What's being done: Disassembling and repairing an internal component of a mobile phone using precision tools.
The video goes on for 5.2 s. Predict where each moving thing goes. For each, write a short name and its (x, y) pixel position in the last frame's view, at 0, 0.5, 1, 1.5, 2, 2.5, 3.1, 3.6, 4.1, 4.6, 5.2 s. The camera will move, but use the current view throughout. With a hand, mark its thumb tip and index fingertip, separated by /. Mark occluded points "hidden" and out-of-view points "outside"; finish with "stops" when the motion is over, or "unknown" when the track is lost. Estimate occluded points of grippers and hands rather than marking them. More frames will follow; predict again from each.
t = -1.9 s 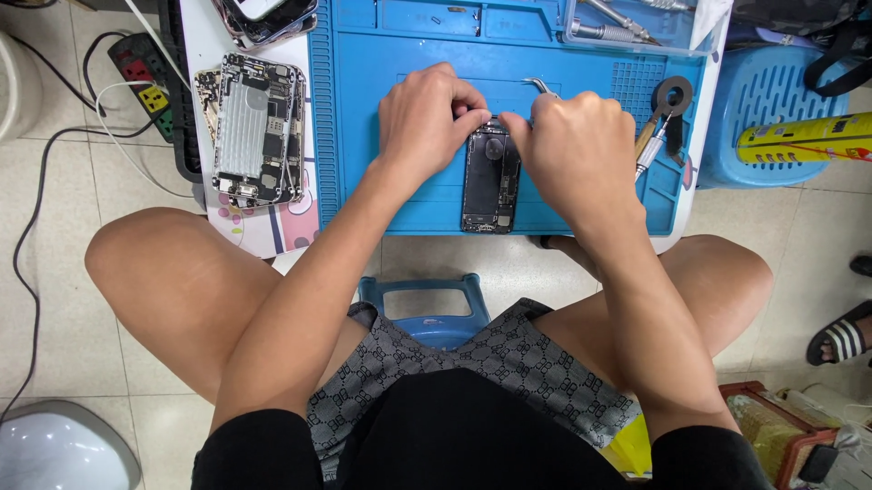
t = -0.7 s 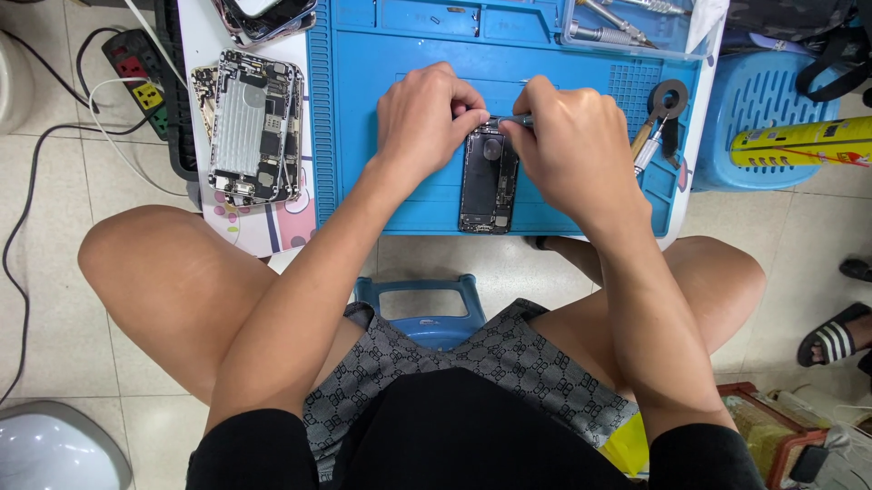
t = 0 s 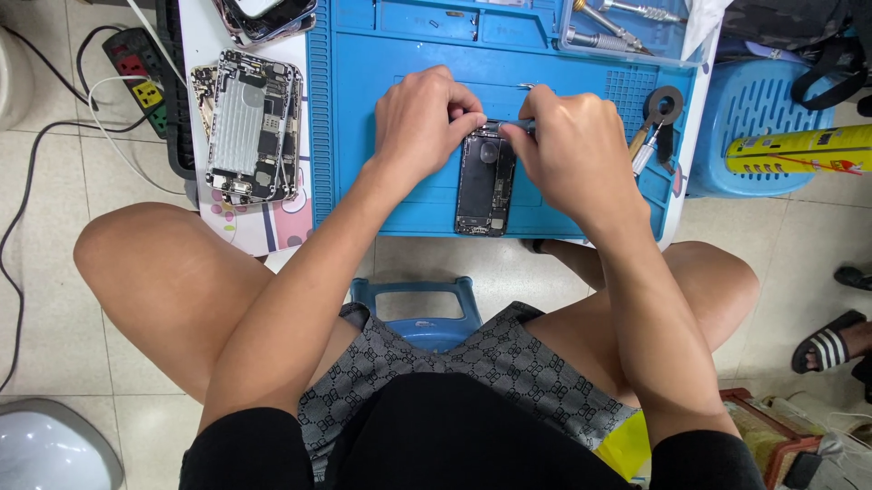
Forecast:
blue precision screwdriver: (522, 125) (519, 125) (516, 125) (514, 125) (514, 121) hidden hidden hidden hidden hidden (503, 70)
left hand: (475, 116)/(473, 116) (478, 118)/(473, 118) (476, 114)/(471, 115) (476, 116)/(474, 120) (475, 117)/(471, 120) (477, 113)/(471, 116) (470, 114)/(470, 121) (461, 134)/(474, 104) (459, 156)/(469, 122) stops
right hand: (512, 126)/(535, 122) (498, 117)/(501, 94) (497, 105)/(534, 112) (515, 131)/(529, 119) (501, 125)/(499, 117) (501, 107)/(517, 114) (505, 108)/(515, 102) (501, 104)/(505, 94) (506, 102)/(514, 99) (501, 118)/(504, 103) (499, 80)/(497, 59)

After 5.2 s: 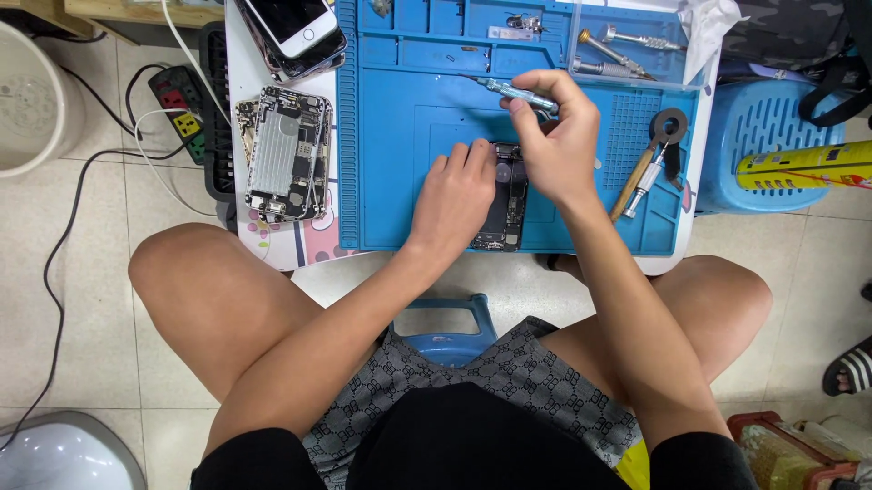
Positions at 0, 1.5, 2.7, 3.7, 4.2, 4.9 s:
blue precision screwdriver: (520, 95) (571, 120) (588, 133) (595, 138) (595, 136) (582, 138)
left hand: (479, 170)/(480, 148) (481, 118)/(481, 102) (521, 140)/(524, 131) (523, 149)/(527, 145) (524, 151)/(528, 145) (522, 148)/(523, 137)
right hand: (516, 105)/(514, 85) (564, 118)/(568, 108) (599, 122)/(591, 127) (600, 123)/(590, 133) (605, 121)/(592, 134) (600, 124)/(584, 130)

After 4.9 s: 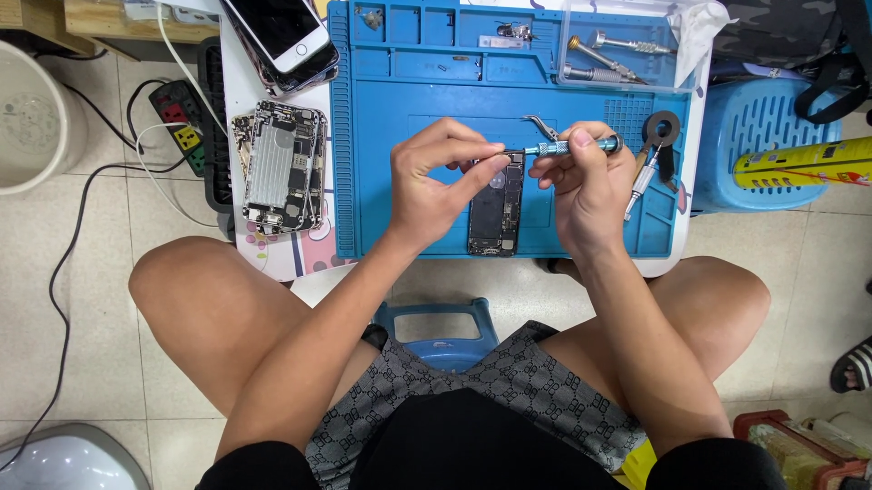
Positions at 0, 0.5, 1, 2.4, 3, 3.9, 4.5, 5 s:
blue precision screwdriver: (567, 147) (583, 136) (534, 133) (521, 133) (517, 134) (505, 136) (497, 138) hidden
left hand: (506, 159)/(505, 149) (480, 161)/(476, 134) (477, 180)/(475, 152) (474, 174)/(478, 152) (478, 174)/(480, 123) (484, 173)/(487, 142) (483, 172)/(482, 133) (483, 174)/(488, 132)
right hand: (584, 133)/(569, 139) (594, 117)/(580, 130) (519, 122)/(522, 134) (504, 130)/(513, 137) (500, 118)/(512, 118) (512, 126)/(505, 113) (500, 120)/(508, 119) (506, 127)/(509, 118)

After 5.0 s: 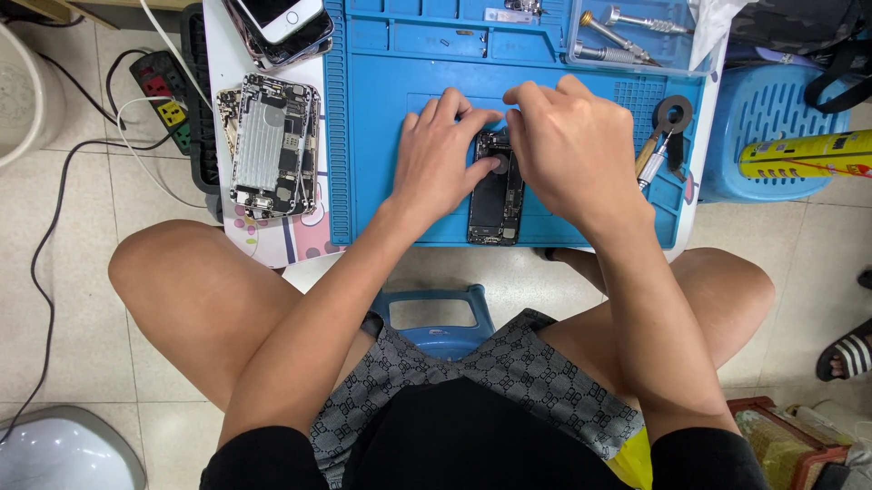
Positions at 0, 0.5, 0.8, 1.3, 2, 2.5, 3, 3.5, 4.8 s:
blue precision screwdriver: hidden hidden hidden hidden hidden (527, 131) (578, 120) (582, 119) (711, 146)
left hand: (489, 161)/(495, 117) (490, 161)/(494, 120) (490, 161)/(493, 122) (490, 161)/(492, 121) (491, 171)/(489, 127) (474, 176)/(479, 142) (482, 174)/(479, 139) stops
right hand: (517, 110)/(520, 100) (520, 127)/(512, 111) (509, 119)/(518, 113) (510, 108)/(523, 112) (510, 116)/(515, 123) (520, 125)/(520, 99) (557, 118)/(570, 102) (555, 108)/(551, 117) (690, 163)/(700, 145)

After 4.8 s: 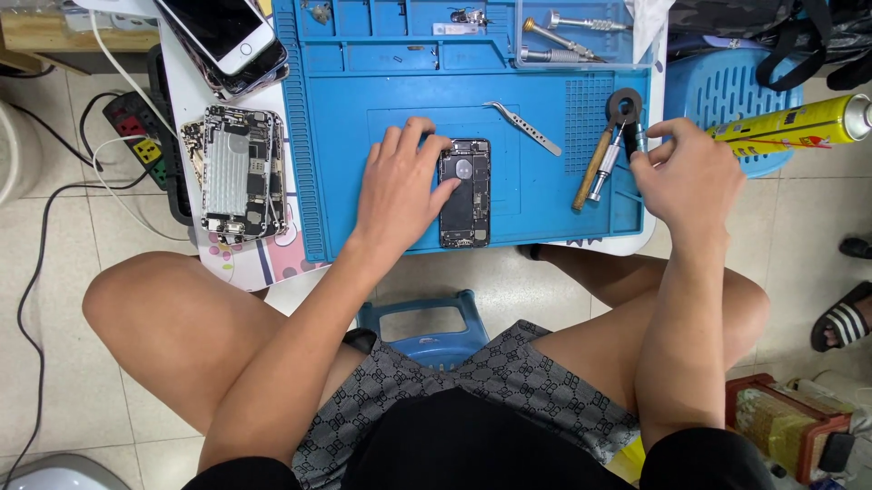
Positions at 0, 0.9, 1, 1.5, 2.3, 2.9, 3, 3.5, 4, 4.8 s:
blue precision screwdriver: (640, 140) (618, 166) stops
silver precision screwdriver: (608, 161) (609, 161) (611, 161) (632, 136) (493, 143) (490, 141) (489, 142) (487, 142) (474, 145) (467, 143)
right hand: (649, 152)/(658, 134) (613, 156)/(626, 175) (614, 162)/(625, 179) (641, 142)/(649, 138) (487, 137)/(490, 135) (483, 138)/(487, 133) (483, 136)/(487, 133) (479, 139)/(485, 133) (476, 130)/(483, 132) (459, 132)/(480, 127)

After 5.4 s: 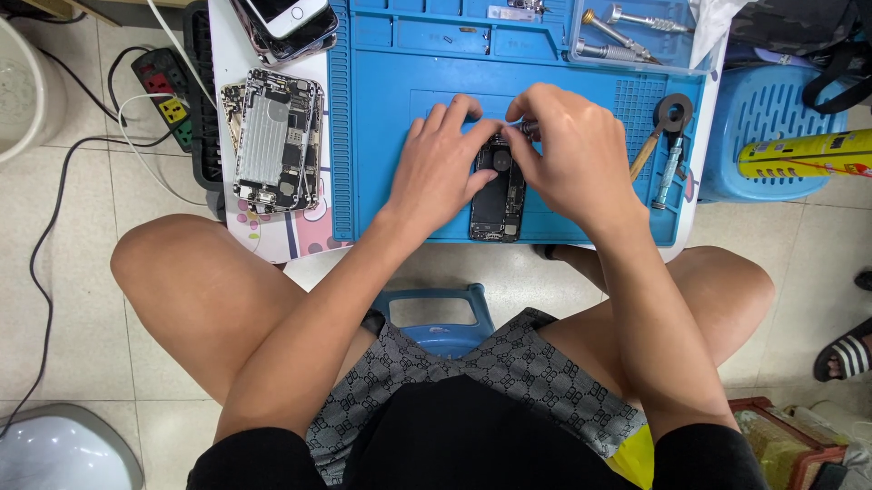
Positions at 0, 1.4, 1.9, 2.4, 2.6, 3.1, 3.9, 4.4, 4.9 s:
right hand: (512, 129)/(521, 119) (520, 143)/(516, 131) (522, 142)/(513, 116) (518, 146)/(511, 120) (507, 126)/(526, 118) (519, 144)/(515, 129) (503, 128)/(514, 123) (511, 140)/(517, 132) (515, 154)/(505, 132)

